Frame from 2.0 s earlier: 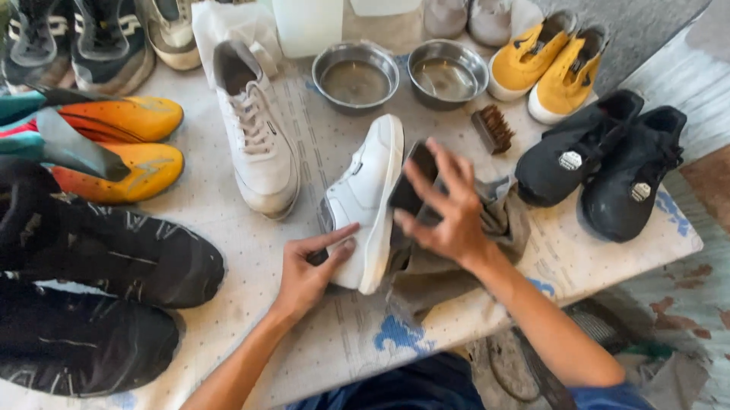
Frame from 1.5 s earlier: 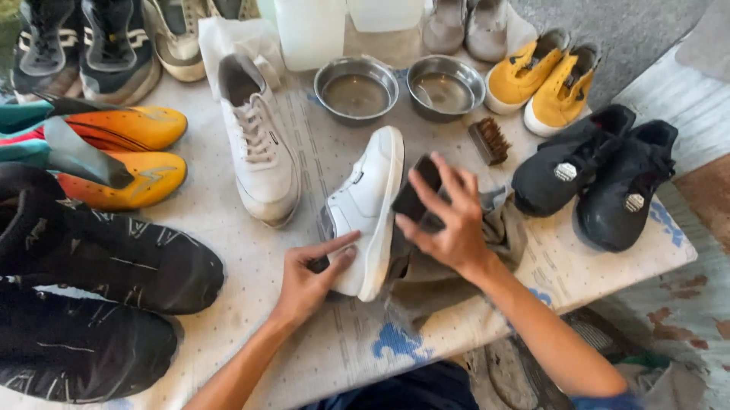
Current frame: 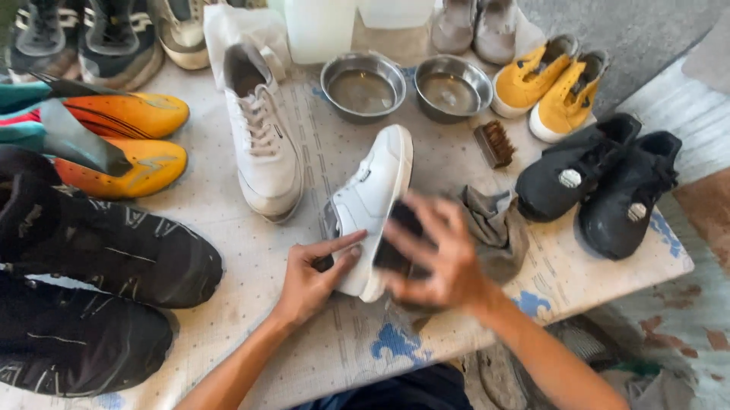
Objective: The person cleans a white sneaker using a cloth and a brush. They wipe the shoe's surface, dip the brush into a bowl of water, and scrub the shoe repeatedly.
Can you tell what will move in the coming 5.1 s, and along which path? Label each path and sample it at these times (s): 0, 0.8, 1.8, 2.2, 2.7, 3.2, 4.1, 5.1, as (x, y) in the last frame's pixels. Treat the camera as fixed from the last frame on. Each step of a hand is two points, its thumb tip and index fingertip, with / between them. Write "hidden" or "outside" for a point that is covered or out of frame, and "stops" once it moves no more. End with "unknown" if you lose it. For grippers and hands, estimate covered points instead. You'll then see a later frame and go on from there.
black brush with white bristles: (398, 237) (453, 154) (447, 166) stops
gray cleaning cloth: (485, 241) (485, 241) (488, 236) (473, 232) (483, 228) (440, 211) (475, 202) (468, 212)
left hand: (363, 250)/(367, 227) (345, 234)/(348, 209) (352, 228)/(352, 195) (361, 230)/(361, 201) (370, 247)/(365, 212) (379, 253)/(376, 215) (366, 242)/(367, 224) (364, 235)/(358, 213)
right hand: (382, 281)/(379, 232) (489, 144)/(454, 142) (516, 221)/(568, 163) (489, 240)/(546, 193) (549, 244)/(545, 236) (430, 173)/(439, 171) (409, 193)/(403, 157) (410, 214)/(389, 192)

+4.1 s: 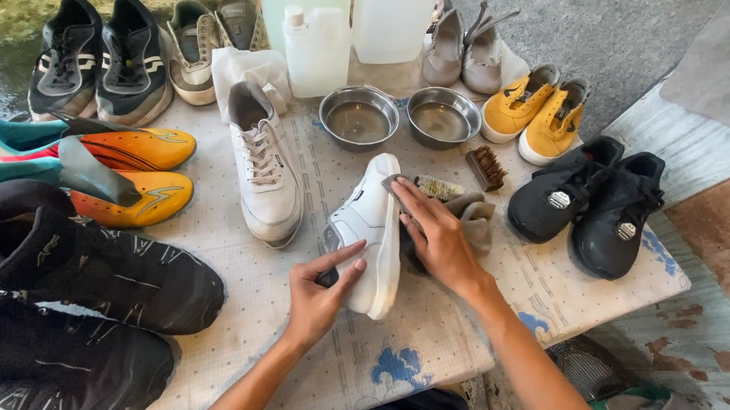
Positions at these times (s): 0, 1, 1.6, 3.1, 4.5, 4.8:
white sneaker without laces: (368, 232) (368, 231) (380, 222) (388, 200) (403, 206) (408, 202)
gray cleaning cloth: (465, 224) (459, 234) (451, 256) (455, 277) (451, 274) (455, 239)
left hand: (362, 265)/(364, 247) (361, 258)/(355, 237) (374, 234)/(367, 210) (383, 163)/(371, 143) (427, 185)/(387, 150) (432, 182)/(386, 146)
right hand: (403, 217)/(396, 184) (404, 237)/(384, 216) (420, 260)/(396, 237) (415, 286)/(397, 276) (431, 219)/(423, 206) (438, 245)/(425, 245)

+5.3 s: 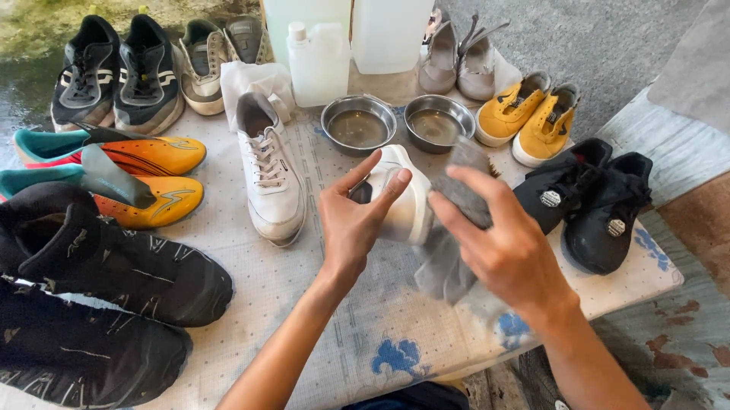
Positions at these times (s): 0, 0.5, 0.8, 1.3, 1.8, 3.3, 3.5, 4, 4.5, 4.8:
white sneaker without laces: (399, 199) (392, 193) (394, 194) (388, 219) (376, 224) (361, 235) (358, 235) stops
gray cleaning cloth: (452, 233) (430, 259) (422, 228) (432, 249) (426, 265) (413, 254) (424, 260) (417, 269) (422, 263) (422, 279)
left hand: (409, 173)/(381, 153) (388, 164)/(374, 159) (396, 164)/(379, 160) (395, 196)/(382, 189) (375, 226)/(367, 215) (352, 287)/(352, 228) (356, 290)/(349, 229) (312, 255)/(345, 232) (326, 265)/(347, 235) (326, 263)/(345, 234)
right hand: (468, 211)/(436, 193) (428, 239)/(407, 230) (421, 246)/(402, 245) (443, 214)/(404, 223) (413, 228)/(391, 228) (391, 227)/(392, 211) (399, 242)/(374, 224) (380, 322)/(363, 308) (374, 296)/(364, 276) (381, 332)/(362, 324)

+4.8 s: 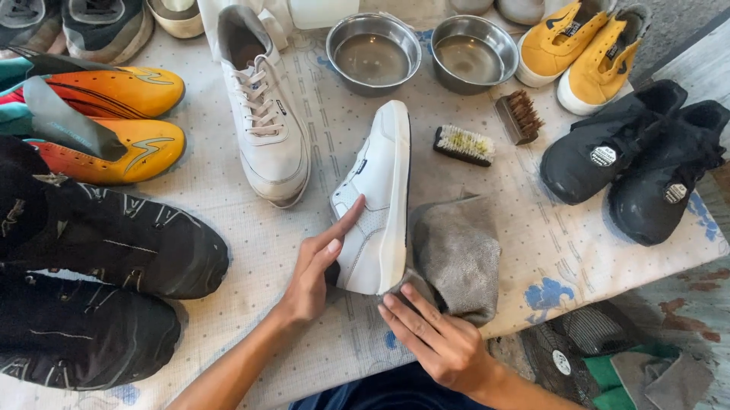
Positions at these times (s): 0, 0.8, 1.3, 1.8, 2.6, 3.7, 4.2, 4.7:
black brush with white bristles: (463, 146) (463, 146) (463, 146) (506, 107) (497, 118) (472, 50) (468, 46) (483, 21)
left hand: (338, 240)/(359, 199) (367, 260)/(367, 198) (359, 260)/(369, 197) (354, 264)/(370, 198) (358, 255)/(361, 191) (354, 260)/(361, 188) (351, 266)/(363, 189) (357, 262)/(365, 186)
right hand: (403, 319)/(380, 307) (478, 241)/(455, 219) (476, 162)/(497, 102) (526, 105)/(547, 59) (515, 101)/(488, 89) (469, 53)/(477, 17) (467, 56)/(475, 29) (476, 37)/outside

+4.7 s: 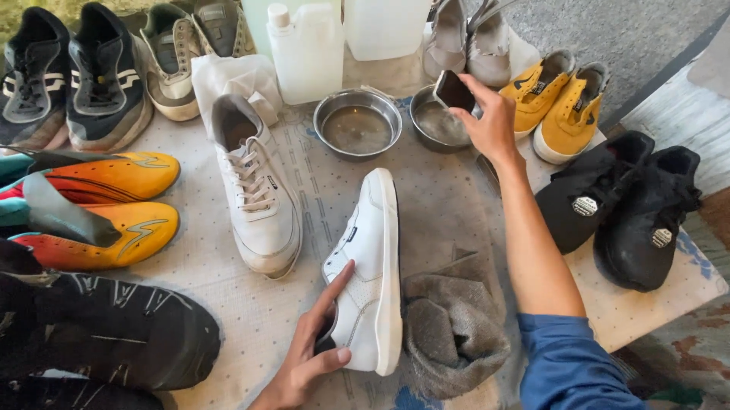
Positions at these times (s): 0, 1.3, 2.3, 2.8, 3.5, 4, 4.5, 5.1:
left hand: (347, 351)/(353, 261) (354, 321)/(344, 295) (356, 327)/(324, 290) (357, 324)/(348, 309) (356, 325)/(336, 299) (355, 326)/(335, 310) (357, 325)/(346, 314) (356, 325)/(327, 290)

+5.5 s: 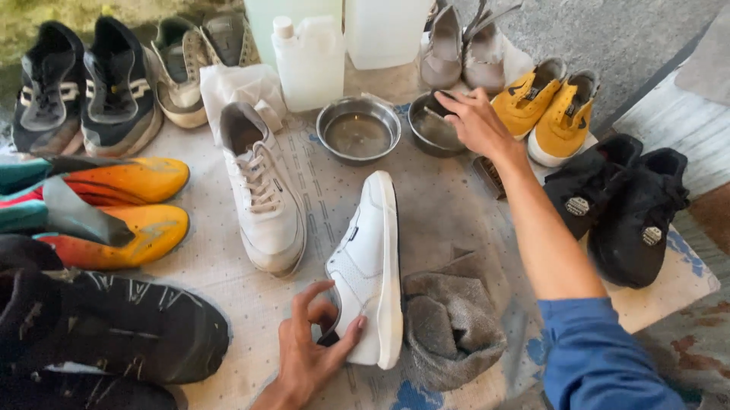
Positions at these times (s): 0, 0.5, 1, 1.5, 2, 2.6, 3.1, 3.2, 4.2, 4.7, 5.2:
black brush with white bristles: (439, 109) (455, 56) (450, 80) (453, 92) (463, 72) (448, 91) (462, 92) (462, 94) hidden (424, 160) (398, 256)
left hand: (360, 321)/(327, 283) (358, 315)/(347, 273) (362, 319)/(351, 266) (367, 327)/(359, 273) (367, 335)/(360, 275) (372, 337)/(364, 283) (377, 338)/(366, 284) (377, 338)/(366, 284) (376, 335)/(364, 283) (373, 334)/(359, 281) (371, 334)/(355, 280)
right hand: (450, 119)/(438, 91) (467, 76)/(454, 45) (467, 90)/(463, 109) (465, 108)/(454, 76) (469, 86)/(467, 54) (455, 108)/(448, 73) (470, 84)/(481, 59) (470, 87)/(478, 64) unknown

